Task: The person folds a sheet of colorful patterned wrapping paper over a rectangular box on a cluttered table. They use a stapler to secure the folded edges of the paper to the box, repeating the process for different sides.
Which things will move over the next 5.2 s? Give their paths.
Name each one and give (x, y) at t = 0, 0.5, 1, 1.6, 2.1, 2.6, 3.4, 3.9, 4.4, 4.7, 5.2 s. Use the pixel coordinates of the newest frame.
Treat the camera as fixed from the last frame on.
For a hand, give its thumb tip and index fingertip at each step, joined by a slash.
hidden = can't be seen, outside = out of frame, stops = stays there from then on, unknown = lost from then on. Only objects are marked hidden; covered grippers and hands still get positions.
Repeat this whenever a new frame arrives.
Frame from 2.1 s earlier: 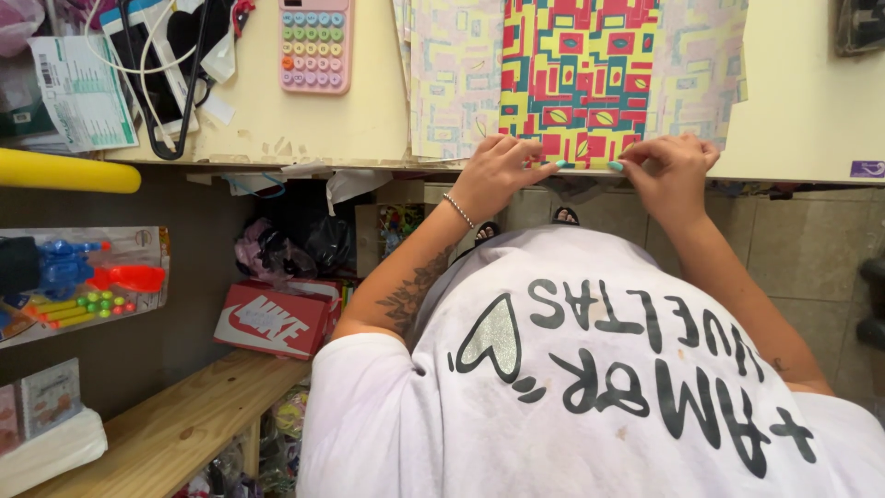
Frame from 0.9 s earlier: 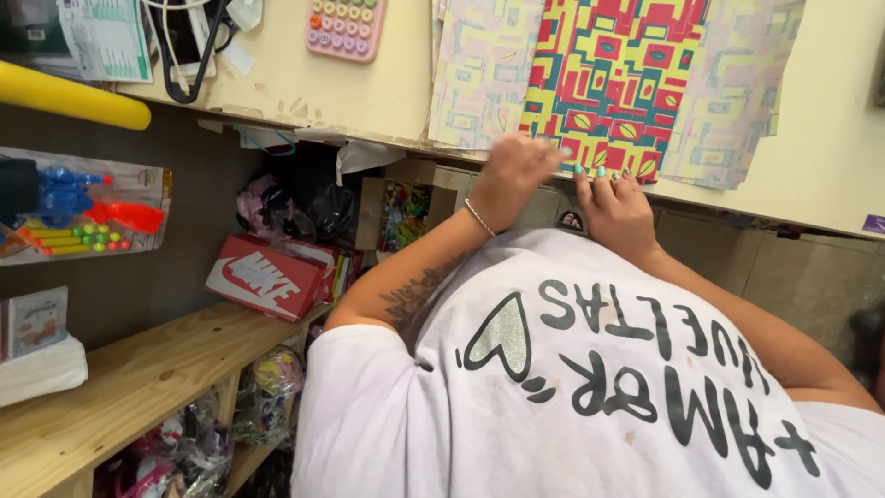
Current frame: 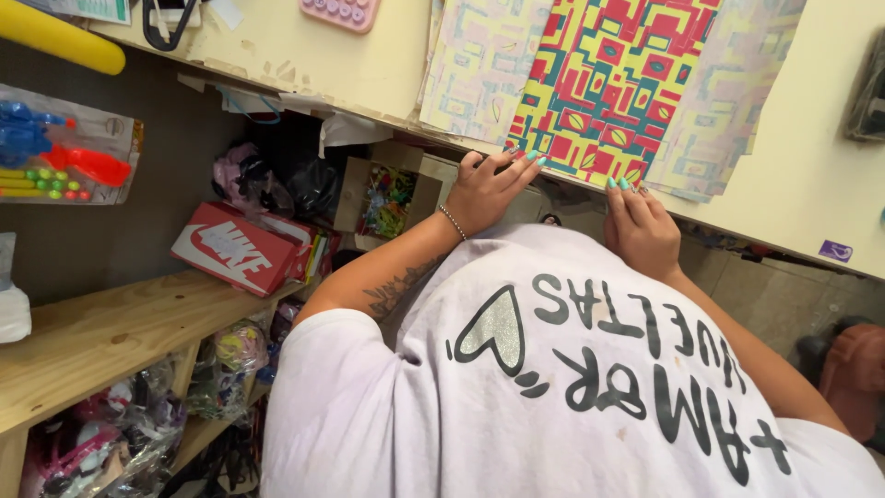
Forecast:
colorful folded wrapping paper: (611, 80) (612, 87) (613, 74) (609, 72) (603, 77) (606, 73) (598, 70) (613, 25) (594, 13) (594, 4) (594, 5)
black and gray stapler: hidden hidden hidden hidden hidden hidden hidden outside outside (673, 151) (670, 132)
left hand: (515, 178)/(540, 164) (534, 174)/(535, 175) (545, 157)/(561, 160) (549, 161)/(559, 158) (532, 141)/(557, 130) (544, 162)/(554, 156) (530, 174)/(541, 167) (568, 172)/(568, 169) (589, 152)/(591, 154) (606, 127)/(601, 137) (609, 126)/(604, 135)
right hand: (613, 205)/(610, 189) (603, 199)/(604, 202) (622, 173)/(632, 173) (586, 182)/(582, 168) (573, 187)/(566, 167) (574, 191)/(568, 162) (608, 208)/(621, 179) outside outside (669, 167)/(692, 122) (674, 119)/(687, 97)

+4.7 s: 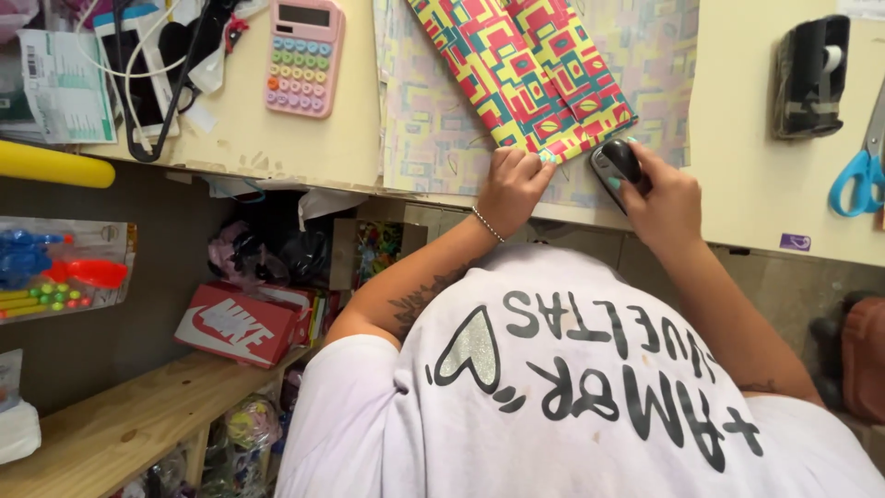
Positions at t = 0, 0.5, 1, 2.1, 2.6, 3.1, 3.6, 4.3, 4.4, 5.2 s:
colorful folded wrapping paper: (517, 58) (508, 58) (496, 54) (492, 77) (497, 83) (495, 84) (488, 73) (497, 72) (500, 68) (486, 63)
black and gray stapler: (621, 169) (615, 152) (611, 154) (595, 143) (640, 105) (569, 162) (530, 182) (562, 207) (599, 176) (589, 12)
left hand: (552, 159)/(550, 168) (555, 157)/(553, 166) (554, 157)/(549, 170) (541, 200)/(531, 173) (537, 201)/(534, 172) (591, 109)/(612, 104) (610, 124)/(575, 136) (548, 158)/(583, 163) (539, 168)/(560, 169) (498, 211)/(523, 192)
right hand: (622, 183)/(631, 141) (615, 141)/(622, 120) (611, 118)/(613, 83) (596, 163)/(606, 131) (644, 130)/(657, 97) (578, 184)/(578, 157) (544, 199)/(539, 180) (560, 221)/(561, 201) (588, 194)/(602, 168) (601, 21)/outside

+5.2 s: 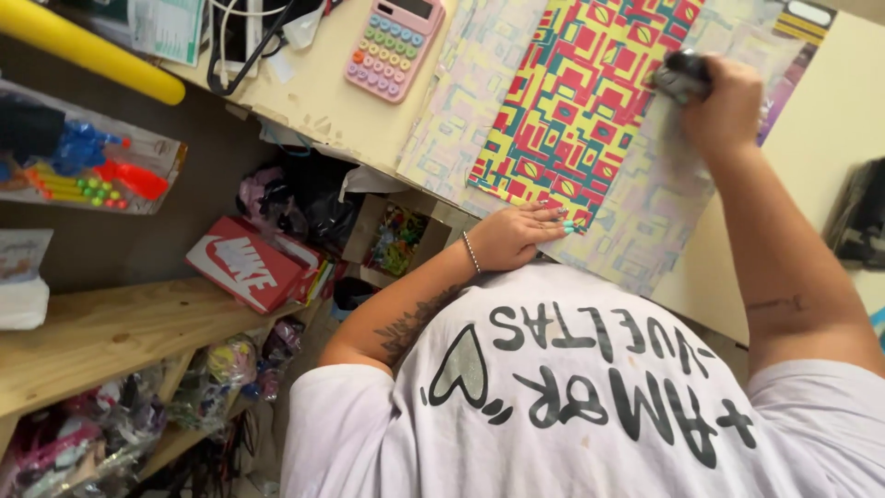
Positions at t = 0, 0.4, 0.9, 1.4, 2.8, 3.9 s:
colorful folded wrapping paper: (581, 104) (577, 92) (553, 70) stops
black and gray stapler: (684, 77) outside (485, 161) (513, 3) (580, 23) (709, 141)
black tape dispenser: (860, 214) (860, 214) (860, 214) (860, 214) (860, 214) (880, 199)
left hand: (536, 241)/(567, 232) (538, 241)/(566, 229) (515, 230)/(508, 198) (510, 226)/(507, 202) (506, 235)/(508, 206) (521, 244)/(542, 224)
right hand: (695, 92)/(689, 63) (745, 1)/outside (503, 174)/(484, 140) (530, 13)/outside (596, 31)/(587, 2) (819, 215)/outside

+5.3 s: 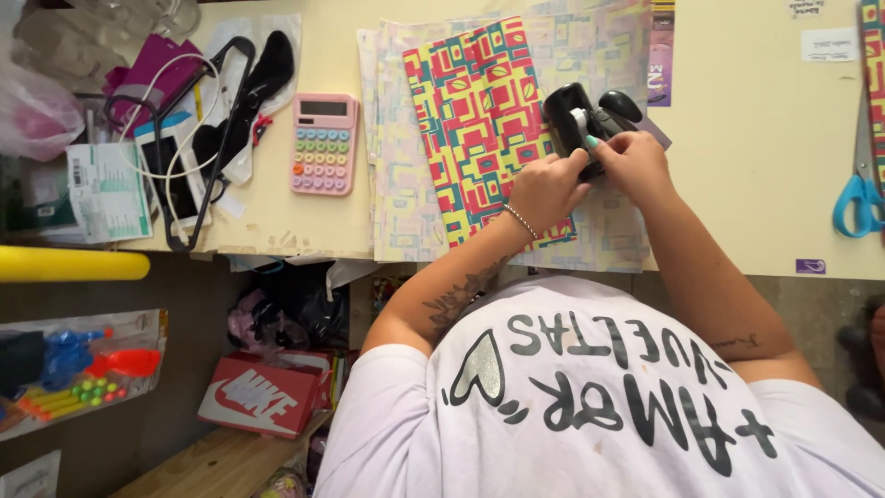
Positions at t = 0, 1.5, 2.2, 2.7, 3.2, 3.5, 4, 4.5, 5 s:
left hand: (588, 188)/(579, 165) (574, 175)/(607, 156) (498, 216)/(509, 167) (499, 217)/(516, 172) (503, 216)/(519, 184) (504, 216)/(520, 180) (509, 205)/(520, 189) (586, 176)/(578, 168) (588, 172)/(603, 162)
right hand: (591, 148)/(599, 156) (627, 177)/(625, 175) (523, 201)/(539, 161) (526, 202)/(540, 200) (527, 198)/(556, 197) (519, 198)/(552, 196) (571, 175)/(587, 178) (607, 150)/(608, 166) (607, 173)/(608, 180)

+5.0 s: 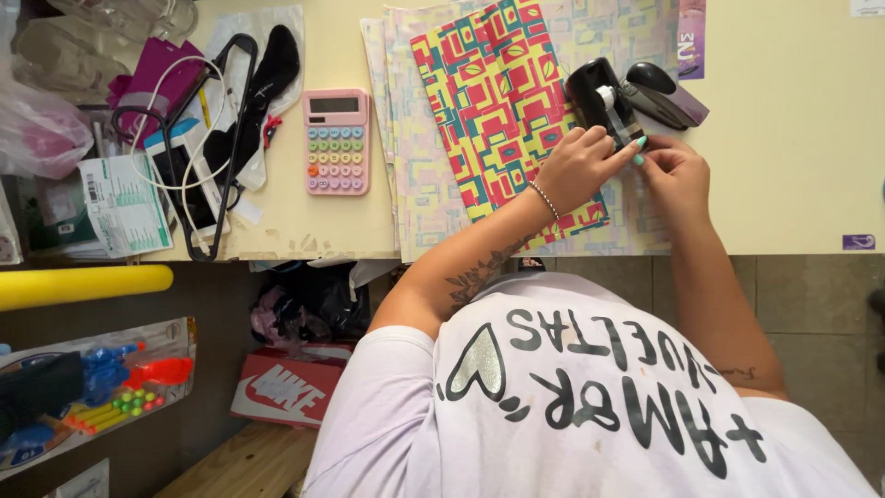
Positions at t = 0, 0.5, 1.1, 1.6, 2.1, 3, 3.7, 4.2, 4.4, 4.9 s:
left hand: (621, 154)/(637, 143) (576, 140)/(610, 123) (495, 138)/(516, 100) (487, 143)/(506, 88) (493, 140)/(521, 111) (506, 138)/(532, 105) (625, 157)/(626, 113) (621, 150)/(639, 144) (616, 151)/(638, 143) (522, 121)/(507, 33)
right hand: (638, 152)/(639, 160) (647, 169)/(650, 173) (534, 145)/(536, 112) (537, 118)/(548, 110) (518, 129)/(546, 121) (635, 105)/(645, 111) (645, 144)/(645, 149) (641, 147)/(640, 151) (654, 148)/(649, 144) (584, 151)/(579, 152)

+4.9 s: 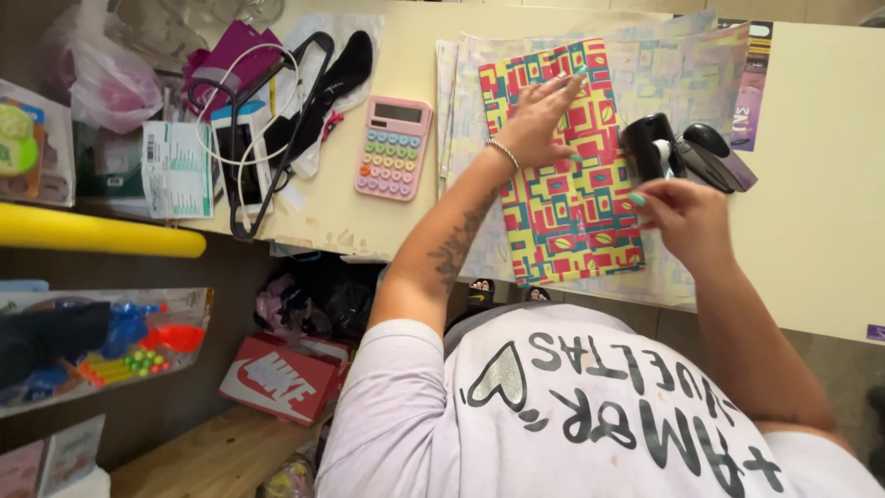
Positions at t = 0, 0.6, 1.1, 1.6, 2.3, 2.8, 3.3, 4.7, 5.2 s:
colorful folded wrapping paper: (563, 163) (563, 163) (563, 163) (555, 164) (610, 176) outside outside hidden hidden
black and gray stapler: (716, 158) (716, 158) (716, 158) (716, 158) (716, 158) (716, 158) (716, 158) (873, 175) (870, 236)
black tape dispenser: (653, 152) (653, 152) (653, 152) (653, 152) (653, 152) (653, 152) (653, 152) (819, 156) (832, 183)
left hand: (579, 158)/(583, 74) (551, 165)/(558, 68) (552, 163)/(566, 92) (554, 165)/(574, 98) (544, 140)/(540, 81) (523, 280)/(547, 239) (554, 295)/(583, 258) (579, 296)/(593, 266) (468, 237)/(436, 220)
right hand: (641, 197)/(636, 197) (575, 94)/(589, 89) (569, 110)/(578, 113) (586, 157)/(610, 162) (678, 248)/(693, 243) outside outside (780, 186)/(827, 196) (643, 244)/(666, 199)

